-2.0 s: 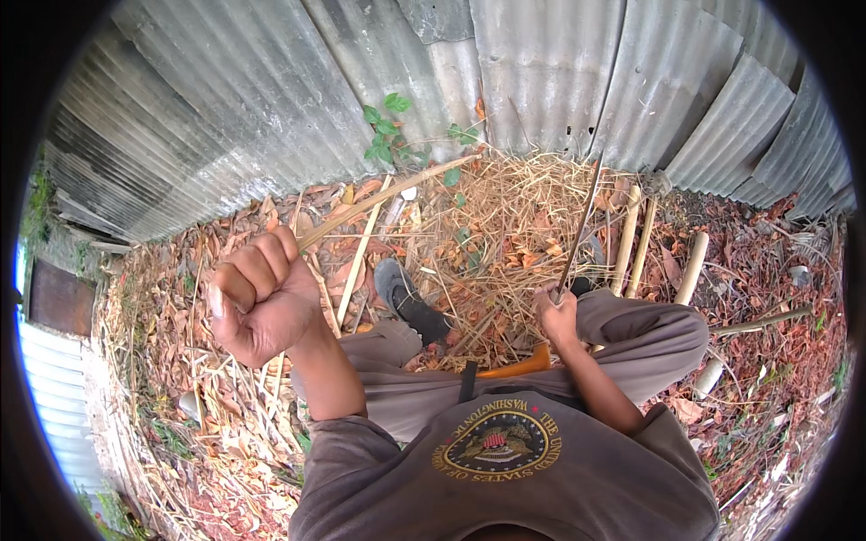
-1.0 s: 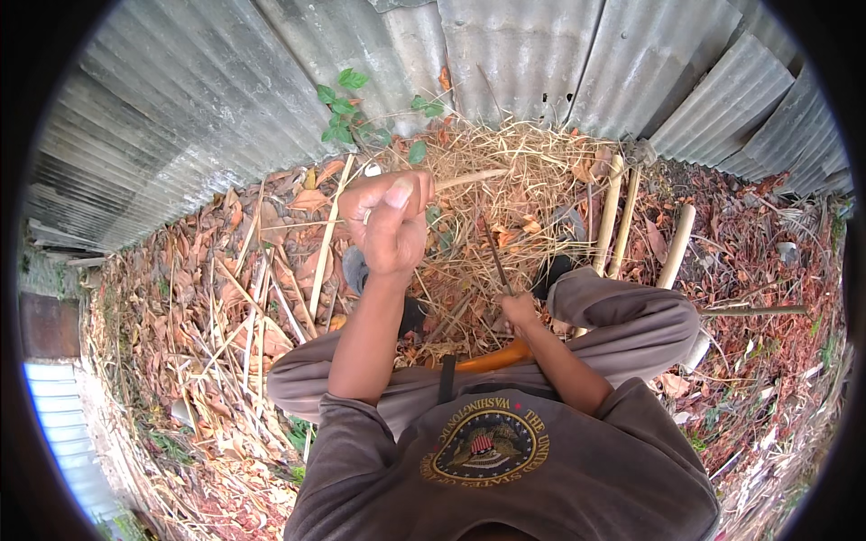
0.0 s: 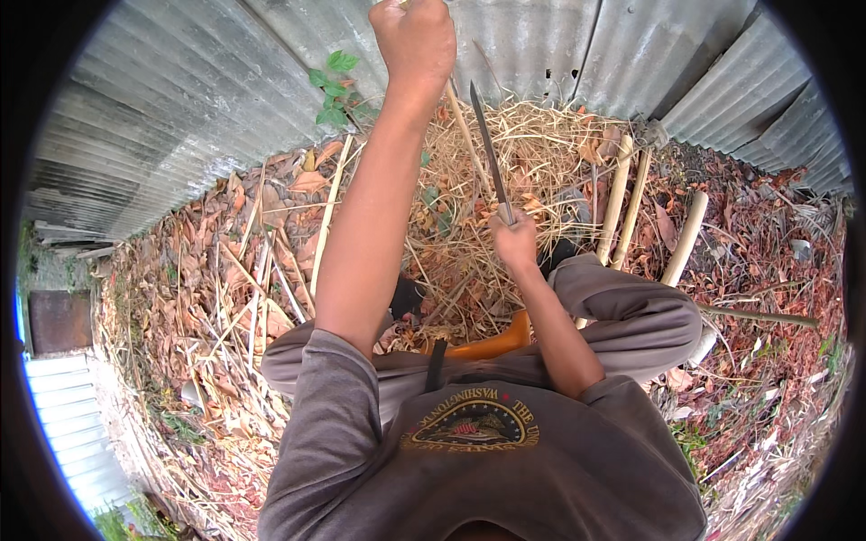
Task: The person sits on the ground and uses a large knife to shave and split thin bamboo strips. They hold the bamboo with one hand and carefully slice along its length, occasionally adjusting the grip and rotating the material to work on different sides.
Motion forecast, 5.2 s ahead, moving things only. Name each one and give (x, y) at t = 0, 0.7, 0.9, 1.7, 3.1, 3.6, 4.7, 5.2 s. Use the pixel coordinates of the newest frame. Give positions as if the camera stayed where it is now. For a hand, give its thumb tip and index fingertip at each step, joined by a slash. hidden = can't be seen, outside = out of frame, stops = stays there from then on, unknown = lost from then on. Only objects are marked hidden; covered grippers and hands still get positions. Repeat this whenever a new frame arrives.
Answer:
large knife with wooden handle: (490, 156) (466, 152) (482, 239) (479, 180) (445, 215) (479, 229) (404, 186) (524, 173)
thin bamboo strip: (460, 119) (432, 109) (427, 132) (426, 141) (384, 152) (373, 146) (408, 156) (395, 135)
left hand: outside/(443, 14) outside/(404, 8) outside/(390, 14) outside/(384, 30) (236, 102)/(250, 112) (231, 100)/(256, 120) (270, 97)/(305, 135) (283, 80)/(311, 119)
right hand: (491, 217)/(495, 223) (467, 236)/(470, 238) (475, 256)/(476, 257) (483, 239)/(480, 237) (437, 257)/(438, 259) (472, 266)/(473, 271) (409, 271)/(431, 285) (458, 251)/(467, 260)

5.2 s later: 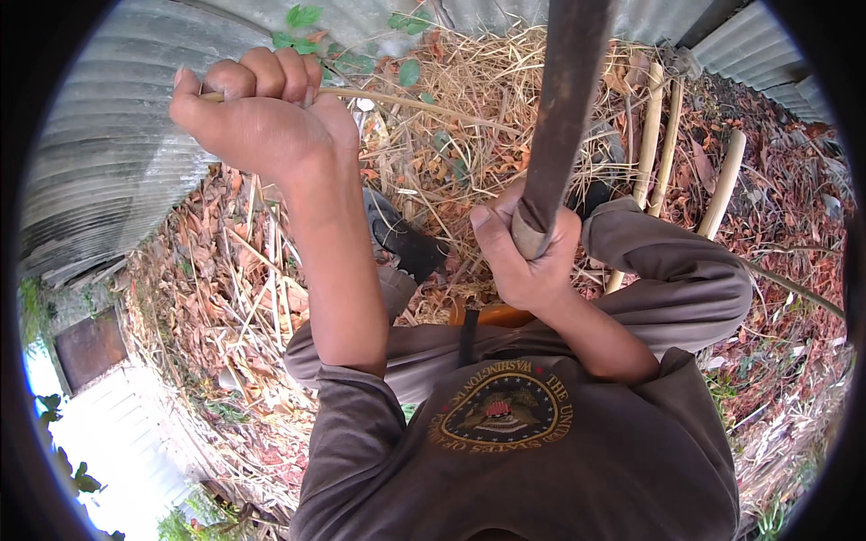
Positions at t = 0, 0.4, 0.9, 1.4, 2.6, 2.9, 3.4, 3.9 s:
large knife with wooden handle: (559, 122) (531, 105) (482, 82) (376, 114) (455, 144) (375, 126) (510, 118) (579, 52)
thin bamboo strip: (372, 96) (398, 73) (410, 70) (401, 85) (379, 113) (391, 101) (435, 37) (489, 76)
left hand: (193, 74)/(247, 108) (232, 24)/(274, 65) (237, 16)/(278, 40) (209, 51)/(248, 66) (212, 84)/(248, 99) (206, 86)/(260, 101) outside outside
right hand: (483, 230)/(495, 239) (515, 230)/(527, 243) (478, 205)/(492, 215) (416, 215)/(428, 219) (440, 194)/(442, 189) (401, 198)/(404, 195) (514, 166)/(511, 173) (537, 139)/(544, 157)

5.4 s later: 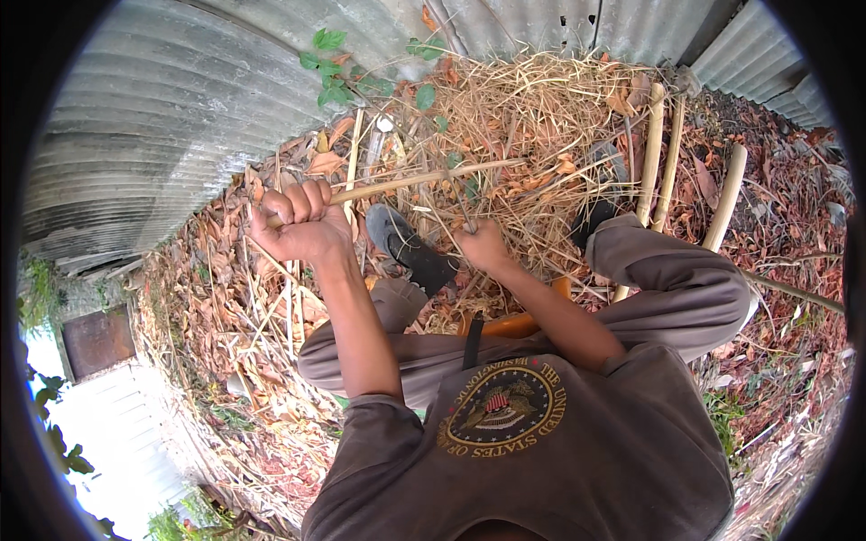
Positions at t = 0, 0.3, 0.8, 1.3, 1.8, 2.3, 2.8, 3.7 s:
large knife with wooden handle: (460, 189) (361, 174) (405, 151) (460, 196) (532, 195) (528, 190) (491, 150) (438, 149)
thin bamboo strip: (392, 185) (391, 164) (395, 156) (407, 130) (443, 82) (456, 84) (424, 98) (398, 152)
left hand: (249, 208)/(286, 225) (248, 174)/(286, 193) (244, 158)/(281, 176) (263, 97)/(305, 124) outside outside (306, 16)/(332, 45) (270, 151)/(305, 180)
right hand: (449, 232)/(454, 236) (410, 245)/(415, 243) (450, 223)/(453, 222) (495, 234)/(499, 231) (542, 250)/(548, 260) (520, 210)/(524, 213) (495, 193)/(495, 197) (466, 215)/(469, 216)

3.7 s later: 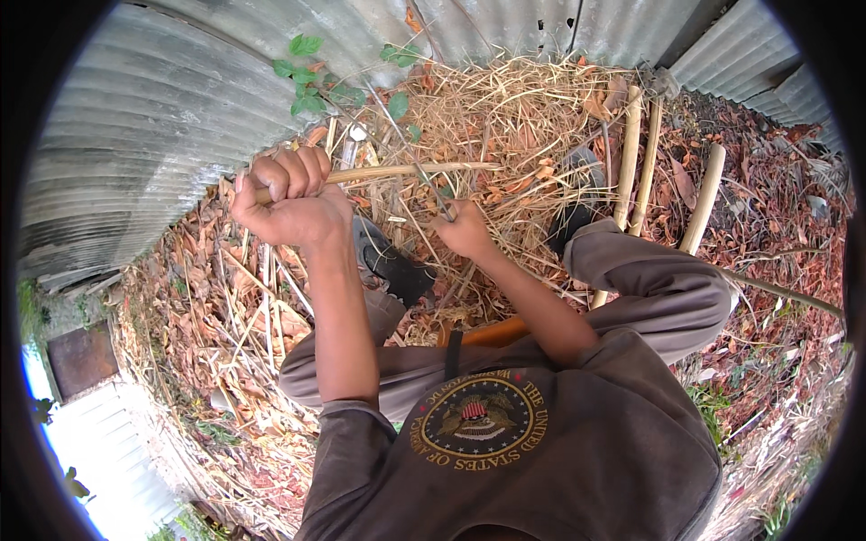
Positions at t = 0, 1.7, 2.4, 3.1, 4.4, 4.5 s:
large knife with wooden handle: (413, 160) (630, 243) (547, 196) (716, 287) (666, 347) (671, 336)
thin bamboo strip: (372, 172) (186, 43) (744, 519) hidden hidden hidden
right hand: (442, 226)/(445, 227) (602, 279)/(604, 287) (550, 266)/(553, 258) (669, 330)/(668, 332) (619, 366)/(625, 367) (627, 355)/(635, 355)

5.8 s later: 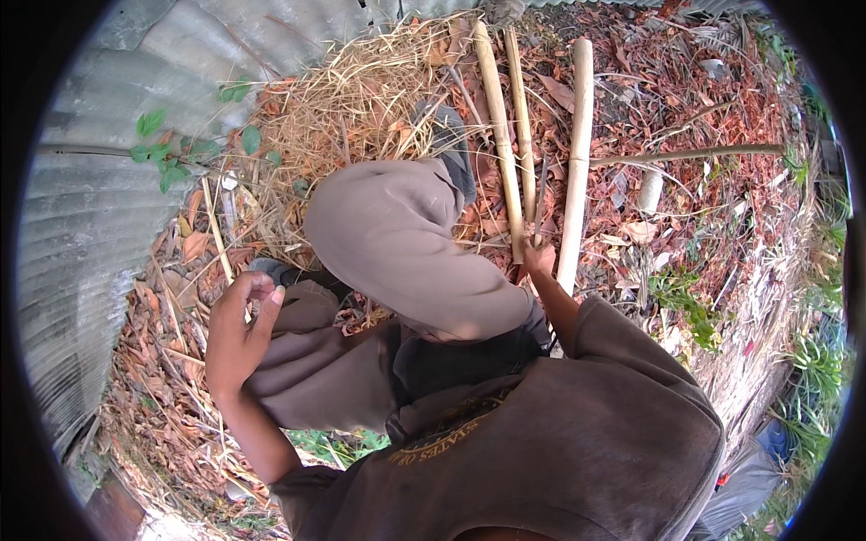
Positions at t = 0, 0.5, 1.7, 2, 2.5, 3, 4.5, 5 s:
large knife with wooden handle: (540, 203) (583, 214) (586, 220) (584, 227) (582, 231) (586, 220) (605, 292) (675, 222)
thick hollow bamboo tube: (576, 183) (576, 182) (578, 198) (580, 193) (579, 196) (583, 188) (627, 172) hidden
left hand: (276, 293)/(266, 283) (286, 290)/(274, 282) (299, 281)/(289, 272) (301, 282)/(288, 275) (308, 278)/(293, 268) (296, 278)/(280, 271) (647, 127)/(628, 124) unknown
right hand: (523, 238)/(535, 243) (561, 246)/(585, 249) (549, 251)/(573, 256) (557, 256)/(567, 266) (549, 257)/(582, 264) (551, 247)/(579, 256) (576, 330)/(596, 321) (633, 280)/(663, 268)

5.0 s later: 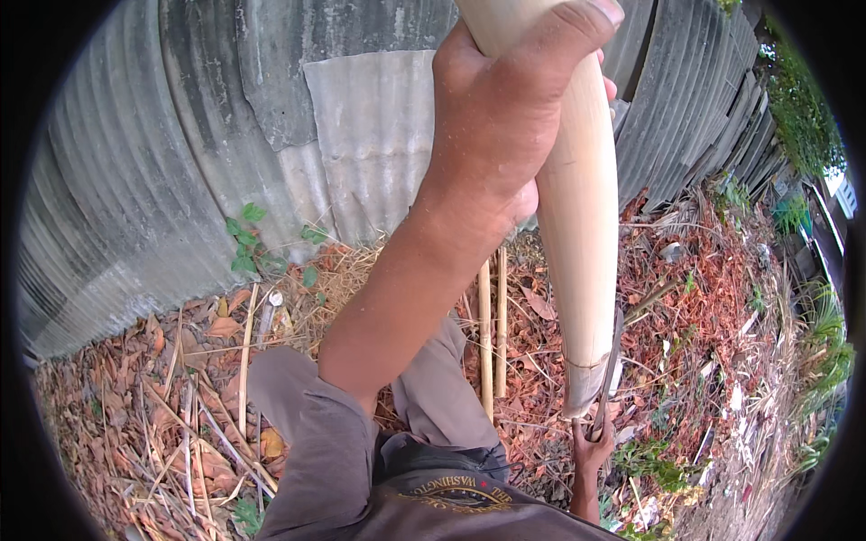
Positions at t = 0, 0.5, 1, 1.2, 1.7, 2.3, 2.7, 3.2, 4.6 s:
large knife with wooden handle: (608, 372) (512, 311) (474, 285) (416, 320) (426, 333) (375, 276) (334, 220) (340, 212) (238, 238)
thick hollow bamboo tube: (576, 189) hidden (159, 319) (199, 344) (287, 371) (285, 288) (247, 212) (235, 180) (212, 190)
right hand: (576, 423)/(602, 410) (522, 368)/(527, 364) (469, 400)/(477, 401) (440, 455)/(447, 449) (443, 453)/(447, 449) (418, 423)/(427, 418) (359, 294)/(375, 307) (351, 268)/(371, 291) (267, 258)/(281, 297)

